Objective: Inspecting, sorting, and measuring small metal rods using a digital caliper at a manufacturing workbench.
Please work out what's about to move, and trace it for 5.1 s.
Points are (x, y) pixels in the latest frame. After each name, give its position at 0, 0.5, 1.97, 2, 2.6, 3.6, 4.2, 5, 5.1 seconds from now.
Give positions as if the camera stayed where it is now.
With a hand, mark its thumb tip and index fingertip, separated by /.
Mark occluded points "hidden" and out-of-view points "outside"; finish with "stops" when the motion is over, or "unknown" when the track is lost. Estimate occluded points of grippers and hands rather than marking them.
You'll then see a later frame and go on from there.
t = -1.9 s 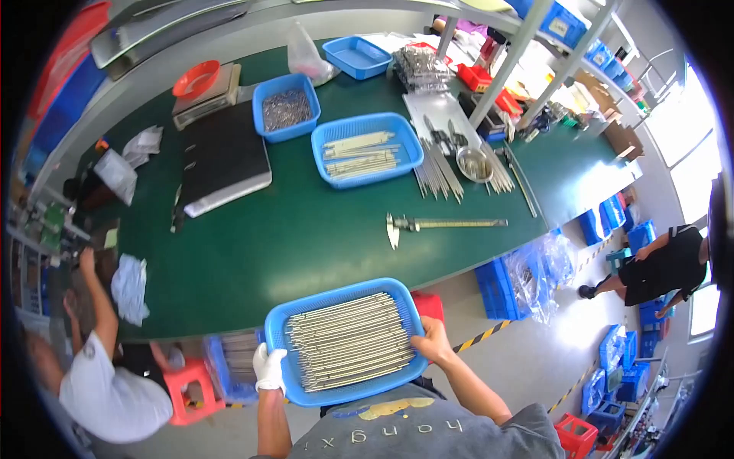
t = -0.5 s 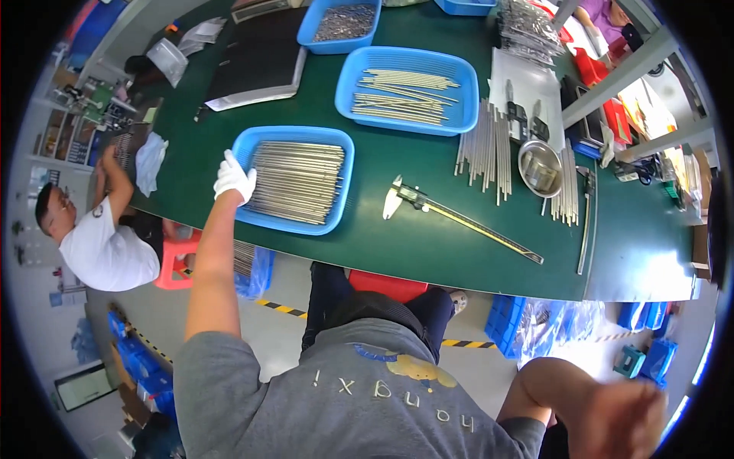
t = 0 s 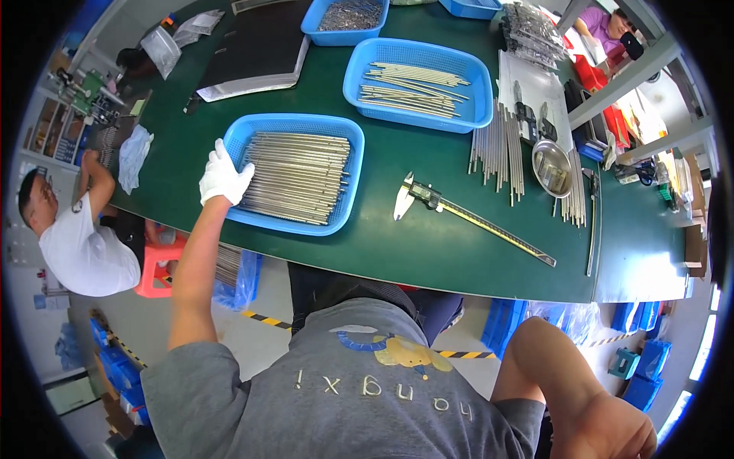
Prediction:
blue plastic basket of metal rods: (292, 174) (276, 153) stops
bundle of thin metal rods: hidden hidden (256, 130) (238, 132) (295, 205) (364, 213) (362, 225) (372, 221) (384, 221)
left hand: (248, 166)/(215, 139) (293, 216)/(309, 163) (270, 141)/(266, 132) (256, 132)/(251, 128) (342, 212)/(320, 204) (397, 216)/(369, 216) (399, 234)/(384, 221) (400, 233)/(391, 215) (403, 228)/(393, 215)

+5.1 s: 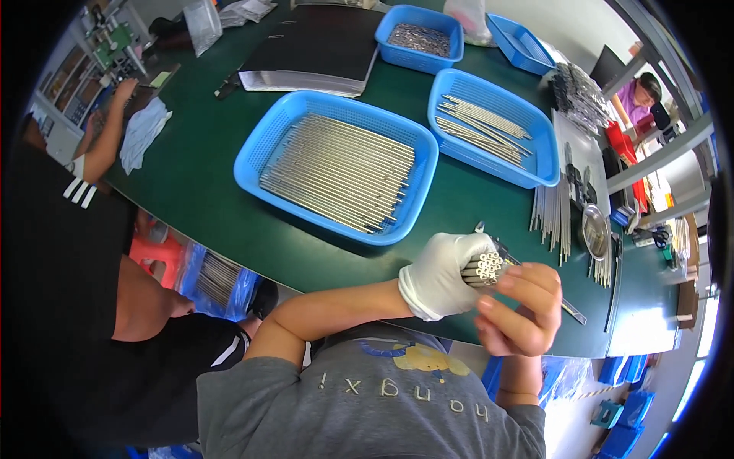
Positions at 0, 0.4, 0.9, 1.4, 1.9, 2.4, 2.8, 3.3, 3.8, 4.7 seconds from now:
blue plastic basket of metal rods: (337, 169) (337, 169) (347, 168) (331, 147) stops
bundle of thin metal rods: (479, 271) (411, 178) (287, 136) (277, 114) (269, 127) (272, 130) (268, 124) (267, 139) (278, 143) (271, 141)
left hand: (500, 281)/(493, 266) (463, 175)/(445, 195) (294, 73)/(290, 94) (307, 68)/(292, 85) (298, 88)/(282, 101) (290, 104)/(279, 105) (299, 116)/(273, 111) (300, 106)/(272, 109) (301, 130)/(283, 112) (349, 167)/(372, 122)
right hand: (476, 312)/(482, 304) (495, 250)/(504, 227) (386, 225)/(408, 212) (389, 187)/(404, 174) (389, 186)/(404, 172) (387, 187)/(400, 175) (384, 186)/(400, 175) stops

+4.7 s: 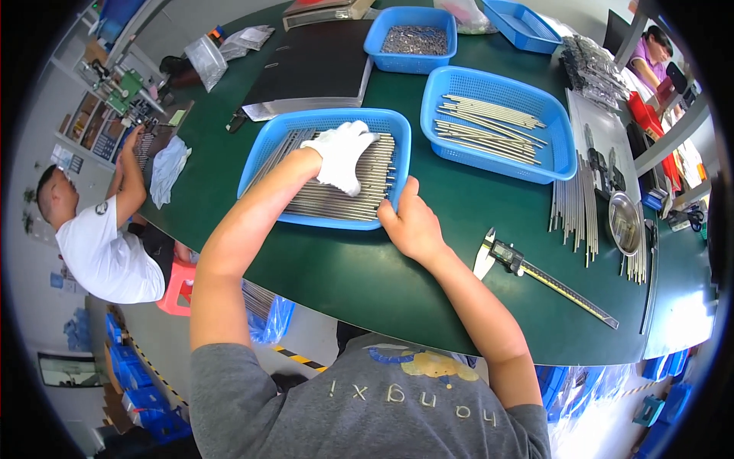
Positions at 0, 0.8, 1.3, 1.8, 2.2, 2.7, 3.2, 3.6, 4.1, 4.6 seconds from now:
bundle of thin metal rods: hidden (358, 159) (346, 109) (438, 252) (443, 286) (431, 266) (424, 271) (425, 269) (431, 268) (279, 230)
left hand: (354, 185)/(373, 136) (367, 168)/(370, 157) (382, 104)/(362, 104) (487, 266)/(453, 258) (484, 294)/(454, 294) (471, 271)/(446, 277) (464, 282)/(458, 267) (462, 287)/(451, 271) (470, 280)/(461, 264) (360, 199)/(335, 231)
right hand: (383, 202)/(404, 189) (381, 205)/(403, 191) (400, 217)/(429, 179) (409, 280)/(426, 258) (408, 270)/(417, 253) (421, 292)/(426, 247) (450, 291)/(417, 254) (453, 298)/(432, 280) (448, 290)/(438, 251) (468, 272)/(466, 236)

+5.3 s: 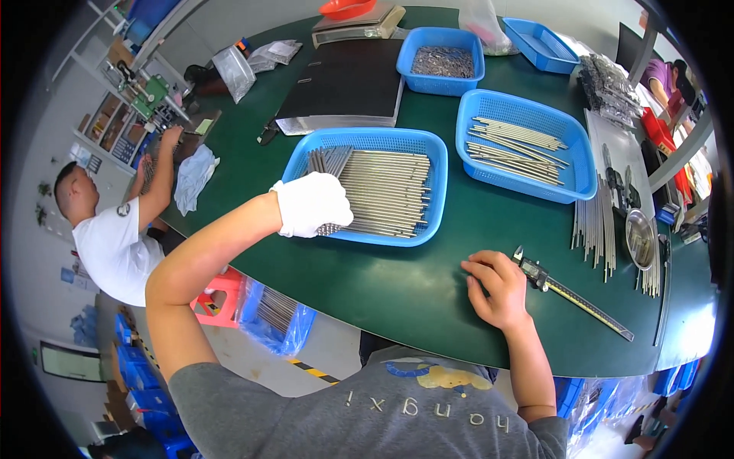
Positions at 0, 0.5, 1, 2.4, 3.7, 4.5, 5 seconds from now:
bundle of thin metal rods: hidden hidden hidden hidden (380, 206) (387, 179) (466, 175)
left hand: (329, 221)/(337, 220) (312, 242)/(303, 213) (296, 215)/(304, 189) (315, 198)/(321, 186) (383, 227)/(399, 194) (410, 184)/(402, 171) (490, 177)/(480, 161)
right hand: (474, 276)/(470, 265) (475, 276)/(470, 268) (467, 281)/(462, 273) (460, 294)/(454, 286) (463, 294)/(458, 286) (458, 291)/(453, 284) (442, 291)/(460, 242)

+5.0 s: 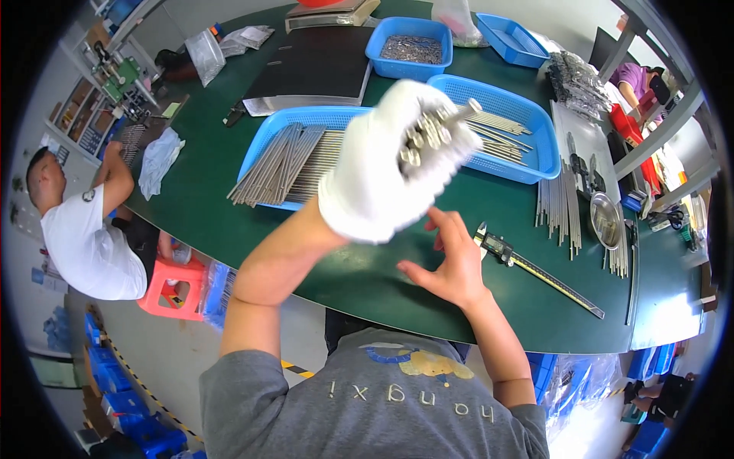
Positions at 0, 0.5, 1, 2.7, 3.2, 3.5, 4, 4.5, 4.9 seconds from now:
bundle of thin metal rods: (430, 138) (433, 234) (442, 248) (444, 242) (441, 242) (446, 245) (456, 244) (456, 251) (440, 249)
single thin metal rod: hidden hidden hidden hidden hidden hidden (469, 224) (477, 237) (501, 239)
left hand: (454, 139)/(444, 123) (478, 231)/(456, 227) (488, 254)/(459, 249) (471, 252)/(452, 245) (464, 249)/(453, 239) (464, 255)/(452, 245) (468, 255)/(459, 240) (467, 263)/(454, 241) (460, 250)/(455, 240)
right hand: (408, 266)/(423, 217) (409, 260)/(419, 240) (407, 267)/(418, 237) (457, 260)/(466, 212) (454, 247)/(452, 215) (462, 256)/(473, 247) (476, 220)/(479, 229) (487, 227)/(483, 232) (547, 235)/(546, 228)

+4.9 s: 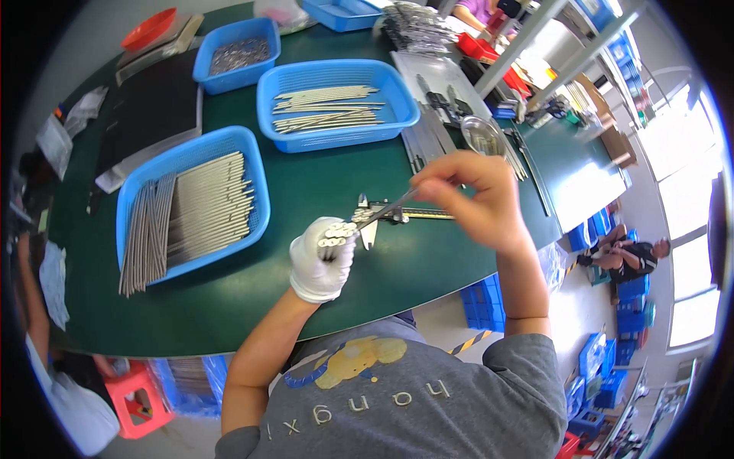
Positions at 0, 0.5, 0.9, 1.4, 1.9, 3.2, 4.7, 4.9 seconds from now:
bundle of thin metal rods: (334, 241) (300, 248) (353, 246) (312, 239) (82, 218) (144, 239) (147, 223) (147, 223)
single thin metal rod: (388, 208) (545, 182) (537, 175) stops
left hand: (353, 233)/(343, 226) (304, 224)/(300, 233) (291, 214)/(288, 229) (327, 203)/(321, 214) (44, 189)/(72, 196) (127, 274)/(121, 262) (128, 244)/(117, 231) (240, 227)/(241, 184)
right hand: (433, 184)/(429, 178) (571, 228)/(566, 225) (530, 169)/(525, 169) (524, 165)/(525, 161) (519, 197)/(517, 191) (270, 211)/(255, 183) (185, 283)/(204, 261) (203, 283)/(187, 257)

